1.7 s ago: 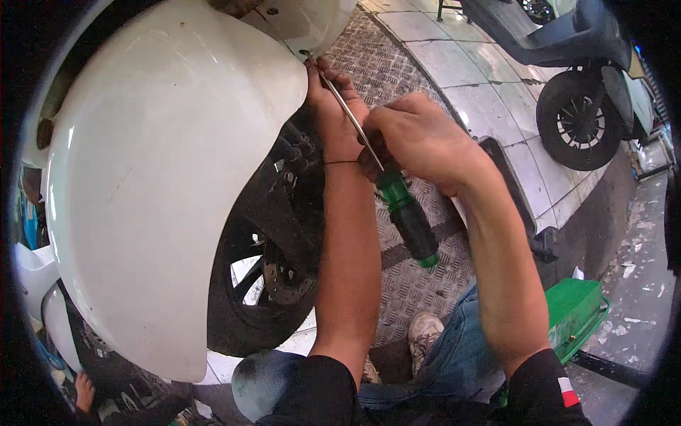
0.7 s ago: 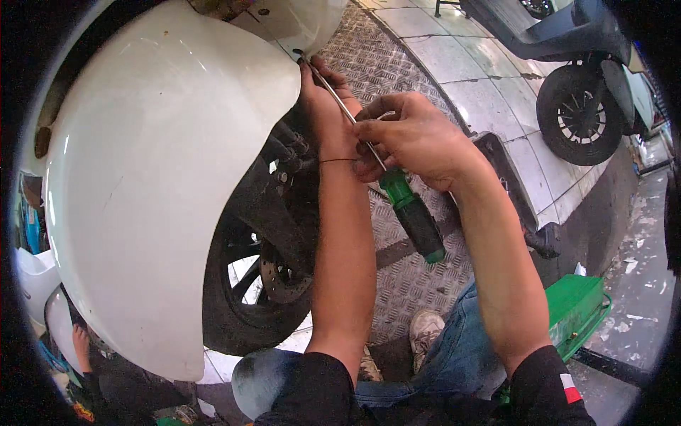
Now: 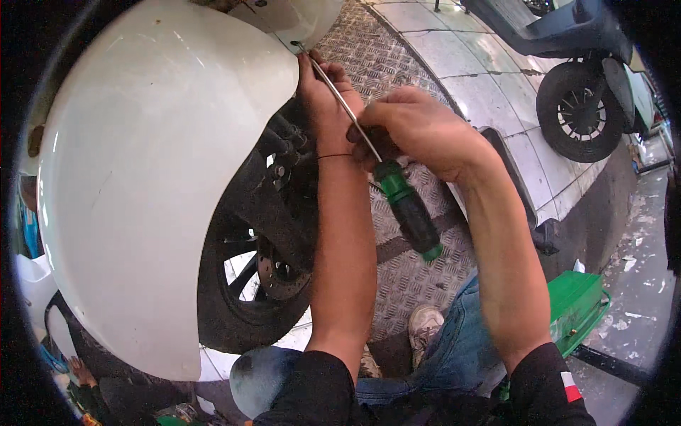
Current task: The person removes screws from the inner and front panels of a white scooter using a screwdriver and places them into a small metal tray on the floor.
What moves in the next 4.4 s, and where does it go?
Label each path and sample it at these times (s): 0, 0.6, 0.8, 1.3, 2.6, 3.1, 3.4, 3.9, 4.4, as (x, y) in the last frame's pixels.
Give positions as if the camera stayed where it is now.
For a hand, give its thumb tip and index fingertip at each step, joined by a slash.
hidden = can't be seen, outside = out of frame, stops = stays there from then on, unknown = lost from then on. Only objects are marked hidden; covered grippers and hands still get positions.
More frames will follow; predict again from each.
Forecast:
green and black handled screwdriver: (389, 179) (366, 188) (370, 179) (388, 178) (364, 186) (374, 187) (382, 184) (386, 180) (377, 182)
left hand: (293, 55)/(305, 52) (309, 75)/(304, 72) (282, 81)/(301, 86) (291, 81)/(306, 83) (304, 71)/(295, 65) (296, 72)/(306, 62) (293, 71)/(303, 60) (310, 74)/(314, 72) (321, 76)/(326, 78)
right hand: (363, 117)/(363, 133) (350, 125)/(354, 140) (348, 121)/(351, 133) (342, 118)/(345, 135) (340, 119)/(332, 132) (341, 119)/(346, 131) (337, 110)/(344, 122) (348, 102)/(354, 117) (338, 107)/(345, 128)

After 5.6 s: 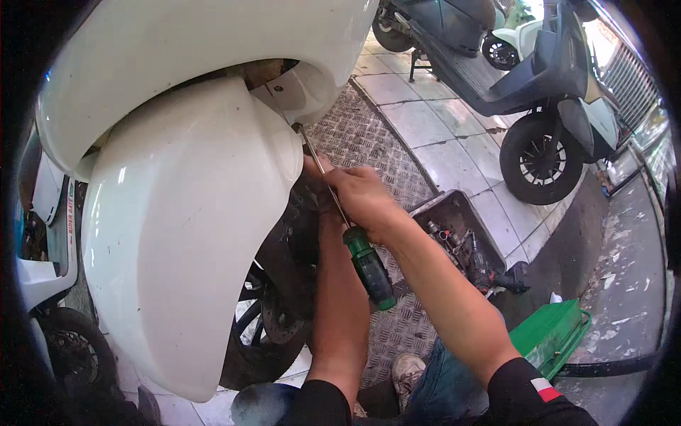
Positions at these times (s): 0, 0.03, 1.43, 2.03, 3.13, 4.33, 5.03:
green and black handled screwdriver: (356, 240) (357, 240) (354, 243) (358, 238) (413, 265) (442, 204) (406, 209)
left hand: (309, 148)/(311, 150) (309, 148)/(311, 149) (316, 155)/(319, 156) (313, 149)/(316, 149) (307, 142)/(317, 149) (330, 96)/(323, 94) (98, 302)/(113, 284)
right hand: (323, 170)/(324, 189) (323, 171)/(325, 189) (325, 178)/(330, 196) (327, 173)/(333, 194) (370, 209)/(382, 214) (448, 131)/(437, 156) (456, 90)/(431, 92)

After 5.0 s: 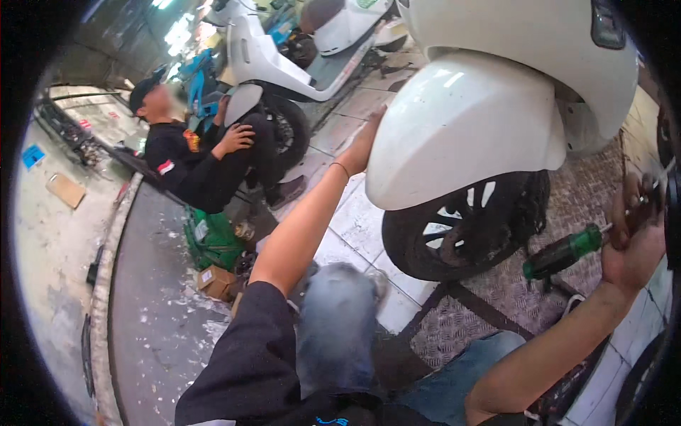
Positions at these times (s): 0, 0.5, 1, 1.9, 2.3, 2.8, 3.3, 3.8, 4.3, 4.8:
green and black handled screwdriver: (587, 240) (358, 228) (429, 210) (460, 176) (455, 164) (456, 140) (448, 142) (453, 150) (451, 147) (462, 149)
left hand: (378, 110)/(389, 115) (431, 198)/(463, 166) (478, 141)/(482, 156) (506, 107)/(518, 107) (511, 101)/(522, 106) (515, 98)/(522, 96) (516, 99)/(527, 98) (516, 110)/(522, 104) (504, 103)/(516, 106) (514, 104)/(524, 103)
right hand: (656, 188)/(643, 177) (406, 135)/(395, 156) (464, 165)/(451, 172) (449, 176)/(468, 173) (465, 171)/(453, 155) (467, 159)/(453, 144) (448, 149)/(450, 148) (435, 168)/(472, 152) (428, 170)/(447, 161) (442, 170)/(471, 163)

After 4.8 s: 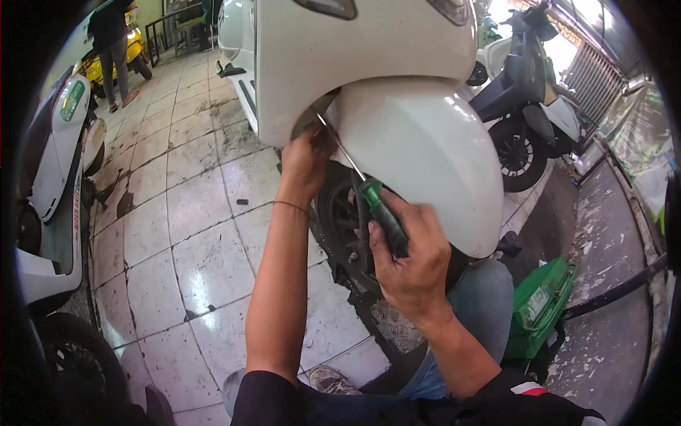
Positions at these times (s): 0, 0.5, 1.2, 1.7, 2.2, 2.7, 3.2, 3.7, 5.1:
green and black handled screwdriver: (371, 192) (371, 187) (366, 202) (329, 202) (324, 213) (356, 249) (360, 255) (372, 260) (315, 241)
left hand: (320, 124)/(322, 117) (301, 108)/(306, 94) (316, 116)/(316, 108) (311, 109)/(312, 106) (305, 110)/(314, 101) (304, 105)/(314, 95) (304, 106)/(310, 95) (301, 139)/(311, 140) (287, 144)/(287, 140)
right hand: (374, 226)/(393, 196) (394, 213)/(407, 195) (353, 182)/(345, 180) (314, 161)/(310, 178) (304, 157)/(306, 168) (329, 181)/(326, 208) (334, 191)/(330, 213) (340, 200)/(336, 220) (302, 193)/(293, 208)

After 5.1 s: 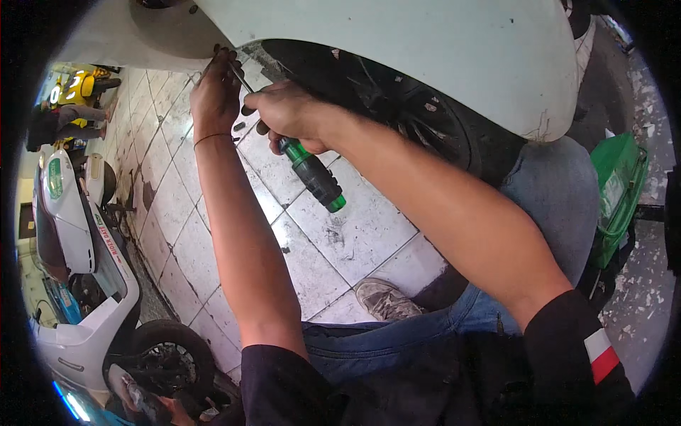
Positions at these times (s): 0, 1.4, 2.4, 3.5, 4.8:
green and black handled screwdriver: (295, 150) (314, 125) (320, 111) (344, 103) (304, 144)
left hand: (227, 56)/(230, 51) (232, 37)/(235, 37) (261, 39)/(253, 47) (272, 41)/(265, 50) (237, 58)/(247, 57)
right hand: (249, 103)/(252, 123) (308, 130)/(311, 140) (320, 122)/(327, 101) (291, 80)/(312, 81) (265, 108)/(268, 125)

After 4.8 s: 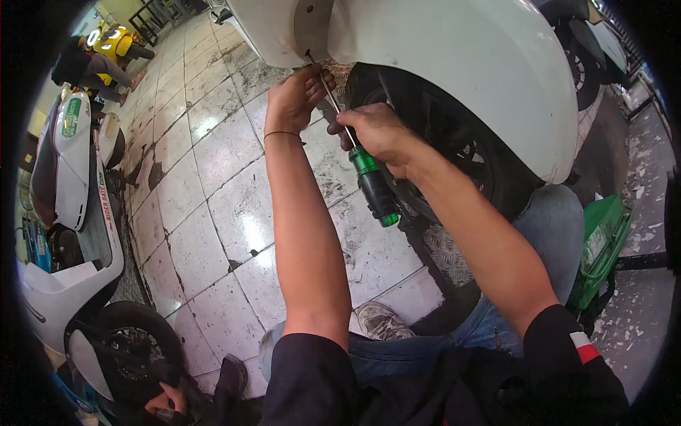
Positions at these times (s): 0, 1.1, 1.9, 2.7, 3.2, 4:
green and black handled screwdriver: (362, 161) (358, 166) (338, 162) (355, 170) (342, 164) (284, 147)
left hand: (313, 68)/(319, 70) (308, 68)/(316, 69) (308, 61)/(314, 64) (308, 61)/(313, 53) (313, 65)/(313, 69) (278, 70)/(305, 64)
right hand: (337, 119)/(333, 136) (334, 122)/(334, 137) (321, 114)/(317, 125) (336, 119)/(328, 130) (317, 110)/(323, 117) (287, 110)/(283, 119)

